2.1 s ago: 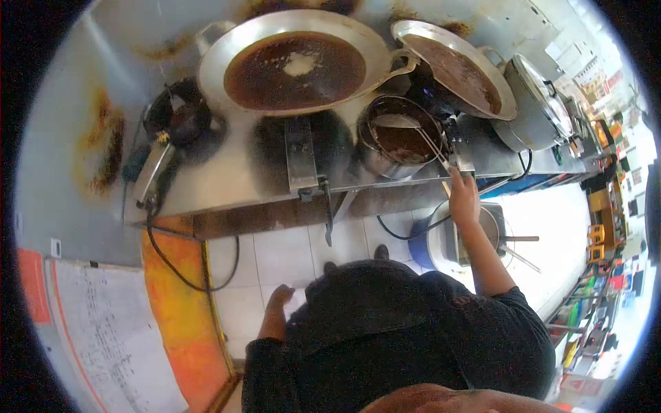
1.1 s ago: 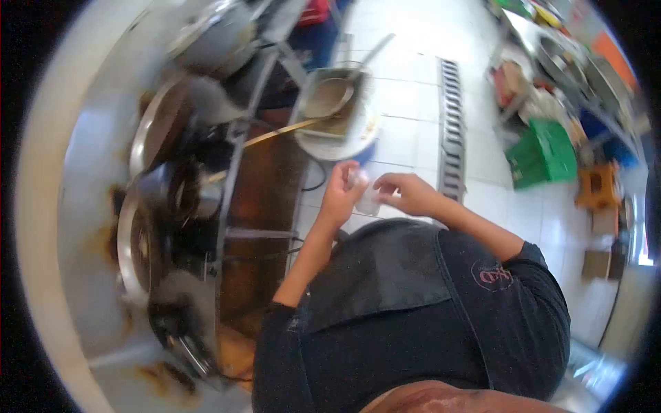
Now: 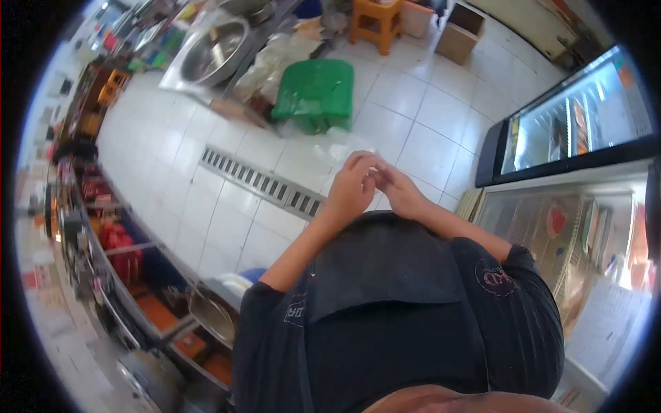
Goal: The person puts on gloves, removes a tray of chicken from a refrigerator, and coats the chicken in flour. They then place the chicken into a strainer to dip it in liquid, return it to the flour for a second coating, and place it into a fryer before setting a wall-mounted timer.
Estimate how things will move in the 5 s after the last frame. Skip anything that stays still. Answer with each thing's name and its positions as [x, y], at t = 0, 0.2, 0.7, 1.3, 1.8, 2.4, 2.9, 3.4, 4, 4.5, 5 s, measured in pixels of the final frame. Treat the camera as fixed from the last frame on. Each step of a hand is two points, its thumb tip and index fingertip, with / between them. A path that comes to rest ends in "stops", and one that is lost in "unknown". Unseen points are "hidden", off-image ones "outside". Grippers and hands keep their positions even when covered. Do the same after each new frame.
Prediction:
white-framed glass refrigerator door: [573, 263] [573, 263] [573, 263] [573, 263] [573, 263] [573, 263] [573, 263] [583, 257] [608, 231] [635, 268] [635, 268]
left hand: [369, 179]/[380, 169] [433, 138]/[447, 133] [505, 80]/[507, 76] [519, 58]/[512, 56] [532, 74]/[528, 73] [528, 95]/[529, 94] [502, 121]/[507, 126] [579, 180]/[587, 176] [551, 124]/[551, 128] [604, 219]/[606, 223] [604, 244]/[607, 243]
right hand: [376, 179]/[368, 159] [438, 130]/[437, 123] [509, 69]/[496, 64] [545, 68]/[539, 59] [564, 91]/[566, 92] [561, 140]/[561, 148] [519, 159]/[521, 177] [476, 189]/[475, 197] [468, 180]/[462, 183] [374, 242]/[376, 247] [342, 299]/[340, 298]

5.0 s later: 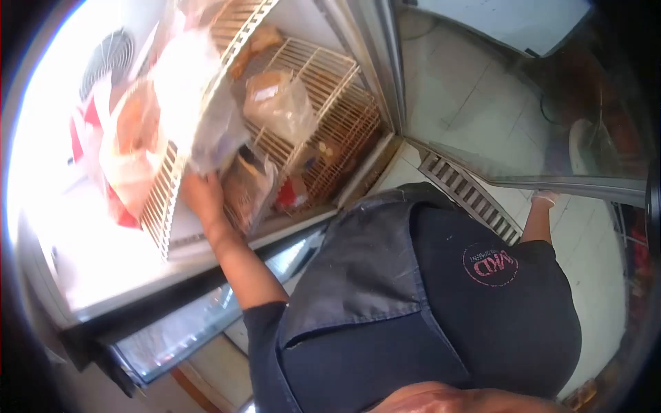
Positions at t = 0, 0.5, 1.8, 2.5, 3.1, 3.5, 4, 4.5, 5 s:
plastic-wrapped steel tray of chicken wings: hidden hidden [226, 149] [250, 119] [246, 107] [252, 97] [273, 86] [277, 75] [300, 89]
shallow covered steel tray of meat: hidden hidden [185, 161] [185, 171] [177, 186] [171, 192] [162, 206] [173, 209] [155, 208]
left hand: [213, 166]/[203, 164] [194, 164]/[186, 167] [186, 143]/[177, 142] [203, 141]/[196, 140] [185, 142]/[178, 143] [189, 152]/[181, 152] [201, 187]/[193, 184] [228, 196]/[219, 193] [279, 230]/[274, 229]
right hand: [559, 183]/[555, 180] [379, 133]/[372, 138] [242, 114]/[242, 109] [257, 70]/[259, 68] [249, 63]/[251, 61] [256, 58]/[258, 57] [268, 35]/[269, 36] [297, 46]/[293, 50] [340, 63]/[325, 58]

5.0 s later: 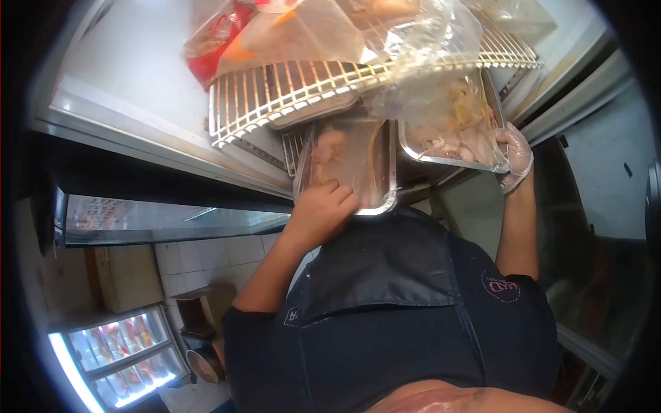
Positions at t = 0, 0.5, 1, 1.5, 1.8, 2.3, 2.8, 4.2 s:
plastic-wrapped steel tray of chicken wings: [451, 119] [459, 127] [422, 177] [454, 223] [456, 274] [437, 377] outside outside
plastic-wrapped steel tray of reddish meat: [348, 165] [324, 126] [315, 107] stops
left hand: [350, 209]/[349, 206] [335, 170]/[334, 164] [386, 212]/[381, 182] [401, 249]/[414, 202] [409, 270]/[436, 242] [418, 355]/[441, 348] outside outside
right hand: [496, 133]/[487, 119] [507, 150]/[498, 134] [472, 199]/[468, 180] [484, 261]/[497, 235] [461, 327]/[471, 320] outside outside outside

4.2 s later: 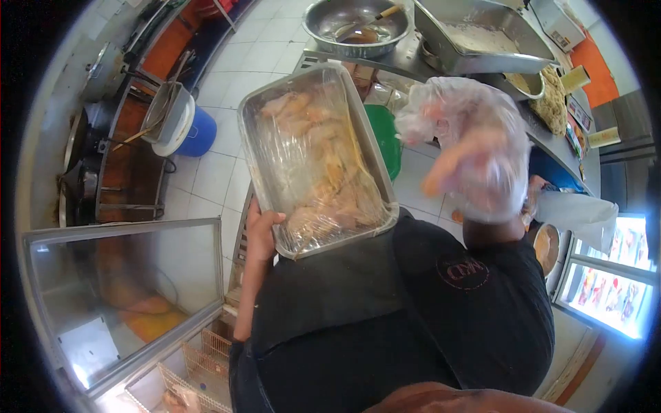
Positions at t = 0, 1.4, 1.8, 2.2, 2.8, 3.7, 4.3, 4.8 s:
plastic-wrapped steel tray of chicken wings: [317, 160] hidden [337, 190] [332, 194] [328, 193] [345, 185] stops
handful of raw chicken wings: [460, 160] hidden hidden hidden [340, 180] [433, 144] [442, 124] [484, 26]
left hand: [276, 218]/[273, 188] [322, 232]/[324, 199] [304, 241]/[298, 212] [300, 246]/[295, 215] [300, 247]/[291, 213] [305, 240]/[303, 209] stops
right hand: [481, 167]/[436, 120] [394, 171]/[391, 159] [393, 176]/[386, 164] [381, 199]/[378, 187] [368, 203]/[351, 194] [435, 129]/[406, 130] [453, 123]/[438, 100] [499, 21]/[482, 14]

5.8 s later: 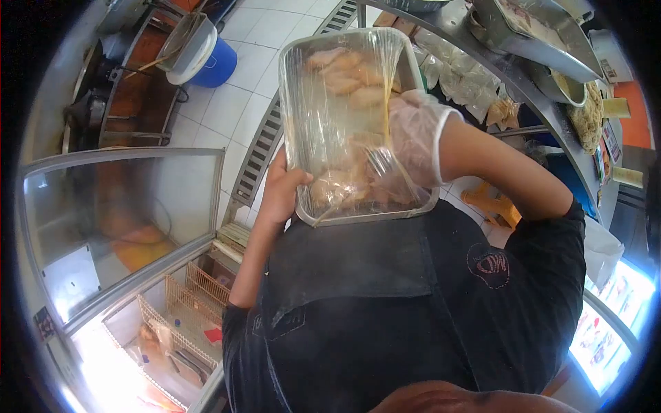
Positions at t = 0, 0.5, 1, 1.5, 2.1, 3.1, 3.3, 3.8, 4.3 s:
plastic-wrapped steel tray of chicken wings: [356, 126] [356, 134] [348, 128] [351, 119] [357, 118] [366, 116] [358, 109] [375, 114] [271, 128]
raw chicken drumettes: hidden hidden hidden hidden hidden [398, 82] [435, 66] [545, 11] hidden
left hand: [304, 177]/[306, 143] [307, 180]/[311, 145] [305, 177]/[307, 141] [307, 172]/[307, 132] [305, 173]/[306, 134] [313, 166]/[317, 127] [305, 167]/[310, 129] [314, 166]/[321, 130] [261, 179]/[259, 165]
right hand: [421, 160]/[413, 141] [375, 198]/[355, 175] [368, 129]/[360, 114] [372, 154]/[346, 127] [426, 134]/[399, 101] [412, 92]/[418, 90] [460, 83]/[459, 83] [538, 8]/[537, 1] [453, 69]/[448, 64]

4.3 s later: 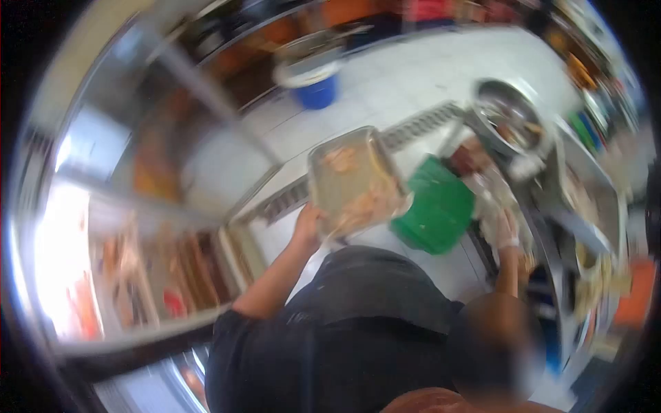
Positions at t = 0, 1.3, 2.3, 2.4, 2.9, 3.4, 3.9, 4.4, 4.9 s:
white-framed glass refrigerator door: [165, 139] [165, 139] [171, 130] [168, 136] hidden hidden hidden [563, 155] [563, 155]
plastic-wrapped steel tray of chicken wings: [356, 183] [116, 302] hidden hidden hidden hidden hidden hidden hidden
raw chicken drumettes: hidden hidden hidden hidden hidden hidden [569, 198] [569, 198] [578, 183]
left hand: [324, 215]/[327, 203] [172, 205]/[178, 202] [217, 96]/[209, 88] [238, 103]/[227, 97] unknown
right hand: [501, 212]/[499, 206] [402, 227]/[405, 221] [400, 342]/[408, 341] [407, 331]/[418, 327] [475, 340]/[478, 334] unknown

